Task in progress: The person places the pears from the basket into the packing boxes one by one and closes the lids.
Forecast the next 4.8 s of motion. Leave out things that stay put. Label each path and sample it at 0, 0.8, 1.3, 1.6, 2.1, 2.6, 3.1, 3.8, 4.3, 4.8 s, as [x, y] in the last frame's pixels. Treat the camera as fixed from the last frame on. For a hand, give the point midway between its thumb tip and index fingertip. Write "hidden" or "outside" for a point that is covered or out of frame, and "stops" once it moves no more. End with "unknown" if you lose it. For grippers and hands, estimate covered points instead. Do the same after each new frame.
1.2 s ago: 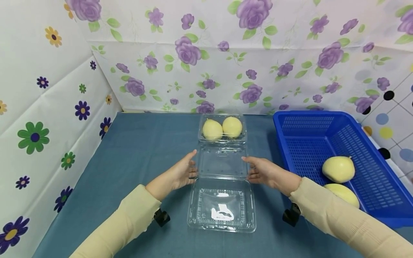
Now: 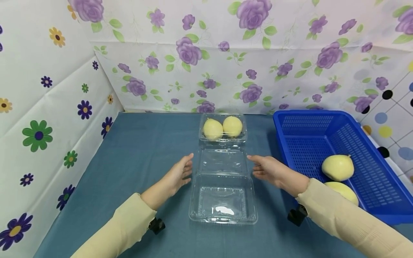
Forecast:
yellow-green pear: [342, 193] [342, 193] [342, 193] [342, 193] [342, 193] [342, 193] [342, 193] [342, 193] [330, 189] [329, 189]
left hand: [191, 157] [192, 162] [197, 169] [198, 174] [200, 180] [203, 187] [204, 192] [203, 194] stops
right hand: [247, 158] [253, 155] [264, 154] [272, 154] [286, 154] [300, 158] [311, 162] [323, 176] [325, 186] [325, 190]

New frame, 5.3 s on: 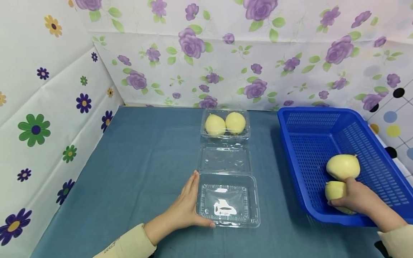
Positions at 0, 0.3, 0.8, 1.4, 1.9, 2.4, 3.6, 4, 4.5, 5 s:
yellow-green pear: [341, 196] [340, 196] [339, 192] [331, 183] [326, 181] [323, 181] [316, 179] [296, 180] [283, 184] [272, 186]
right hand: [331, 192] [331, 192] [331, 188] [328, 178] [322, 177] [315, 176] [299, 169] [285, 168] [271, 172] [261, 177]

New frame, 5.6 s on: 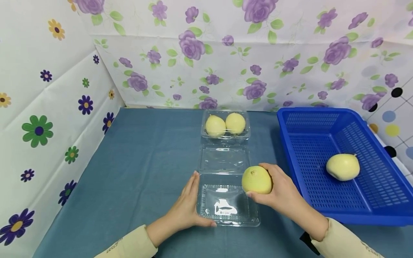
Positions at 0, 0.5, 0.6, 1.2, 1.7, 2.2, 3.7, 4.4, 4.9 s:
yellow-green pear: [257, 182] [243, 186] [241, 189] [232, 195] [225, 199] [221, 201] [211, 201] stops
right hand: [249, 178] [236, 183] [234, 186] [226, 190] [220, 194] [214, 195] [207, 191] [211, 185] [215, 181]

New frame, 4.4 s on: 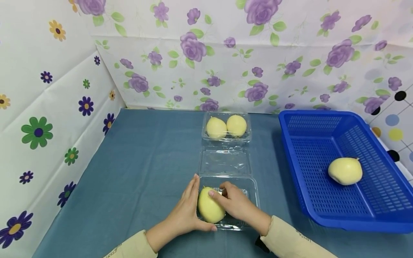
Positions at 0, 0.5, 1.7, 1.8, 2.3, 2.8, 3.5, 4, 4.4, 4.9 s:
right hand: [211, 188] [216, 184] [221, 189] [221, 190] [231, 188] [244, 179] [270, 162] [285, 153] [297, 148] [306, 145]

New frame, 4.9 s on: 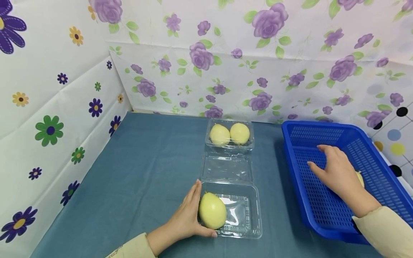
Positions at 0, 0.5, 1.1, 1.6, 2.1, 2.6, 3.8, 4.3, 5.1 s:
pale yellow pear: [359, 179] [359, 179] [359, 179] [345, 184] [343, 183] [343, 183] hidden [338, 183] [337, 177]
right hand: [308, 155] [317, 160] [322, 169] [330, 175] [336, 181] [338, 181] unknown

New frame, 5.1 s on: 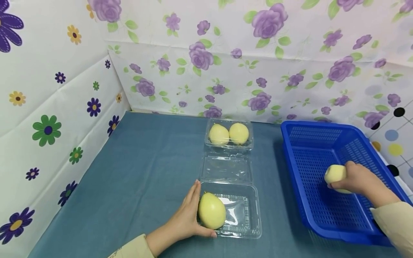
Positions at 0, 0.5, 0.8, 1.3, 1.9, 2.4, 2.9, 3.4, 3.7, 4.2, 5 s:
pale yellow pear: [339, 178] [339, 175] [339, 175] [334, 176] [325, 174] [309, 174] [287, 179] [278, 187] [270, 192] [264, 192] [243, 194]
right hand: [332, 177] [333, 174] [332, 174] [329, 173] [319, 171] [301, 171] [280, 178] [271, 187] [263, 191] [257, 191] [237, 192]

